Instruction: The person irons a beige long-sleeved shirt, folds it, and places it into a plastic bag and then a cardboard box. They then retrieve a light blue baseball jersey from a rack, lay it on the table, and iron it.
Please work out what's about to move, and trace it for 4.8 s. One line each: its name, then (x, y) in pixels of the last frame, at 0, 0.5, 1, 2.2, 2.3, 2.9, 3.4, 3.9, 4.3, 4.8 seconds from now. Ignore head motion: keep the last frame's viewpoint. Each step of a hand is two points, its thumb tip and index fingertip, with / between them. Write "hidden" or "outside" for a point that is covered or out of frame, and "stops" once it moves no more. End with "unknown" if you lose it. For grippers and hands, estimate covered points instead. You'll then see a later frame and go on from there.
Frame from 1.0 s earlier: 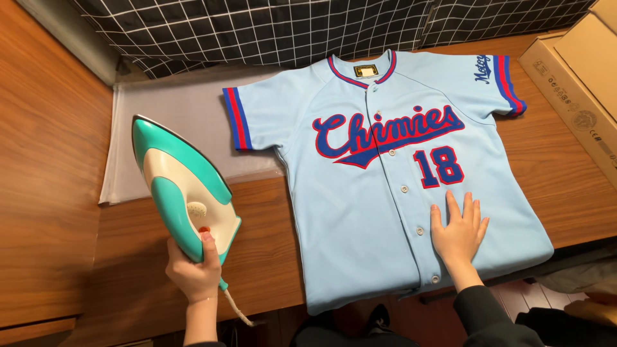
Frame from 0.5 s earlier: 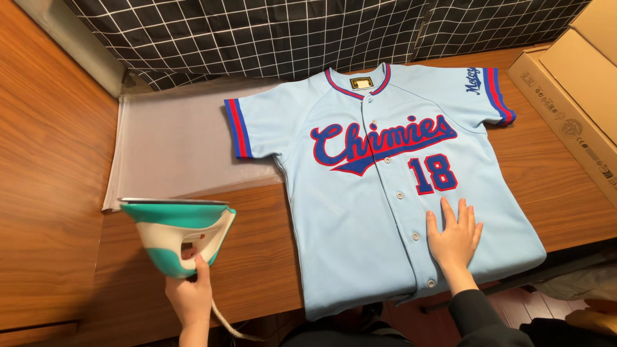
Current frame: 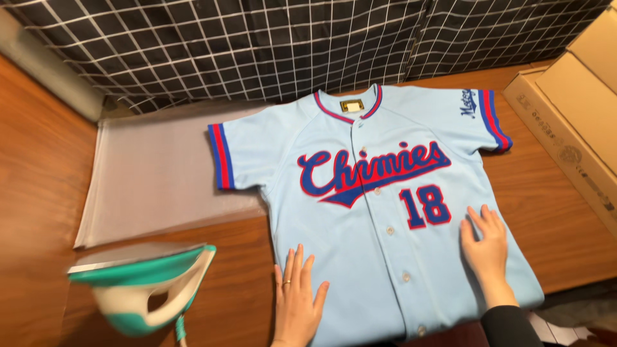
light blue baseball jersey: (384, 214) (385, 217) (390, 229) (391, 252) (391, 248) (380, 199) (370, 173) (371, 183) (373, 195) (373, 195)
left hand: (320, 283)/(306, 259) (320, 260)/(304, 234) (319, 252)/(303, 229) (352, 292)/(341, 263) (349, 295)/(338, 267) (335, 192)/(325, 175) (322, 149)/(313, 134) (386, 199)/(376, 175) (373, 224)/(369, 209) outside
right hand: (463, 225)/(465, 211) (455, 217)/(459, 199) (449, 230)/(453, 217) (424, 269)/(435, 246) (424, 270)/(435, 245) (393, 176)/(392, 162) (379, 146)/(380, 133) (380, 158)/(382, 151) (376, 185)/(382, 162) (381, 190)/(386, 184)

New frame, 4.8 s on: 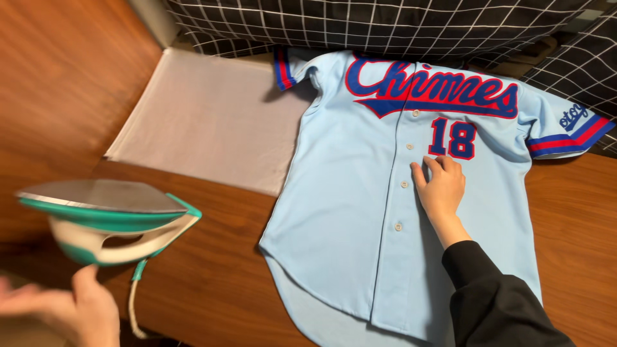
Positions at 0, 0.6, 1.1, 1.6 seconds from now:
teal and white iron: (114, 220) (170, 217) (364, 170) (313, 163)
left hand: (86, 273)/(6, 285) (162, 221)/(156, 211) (391, 142)/(374, 150) (330, 129)/(310, 127)
right hand: (412, 168)/(421, 163) (412, 174)/(426, 158) (411, 167)/(415, 150) (412, 168)/(416, 150)

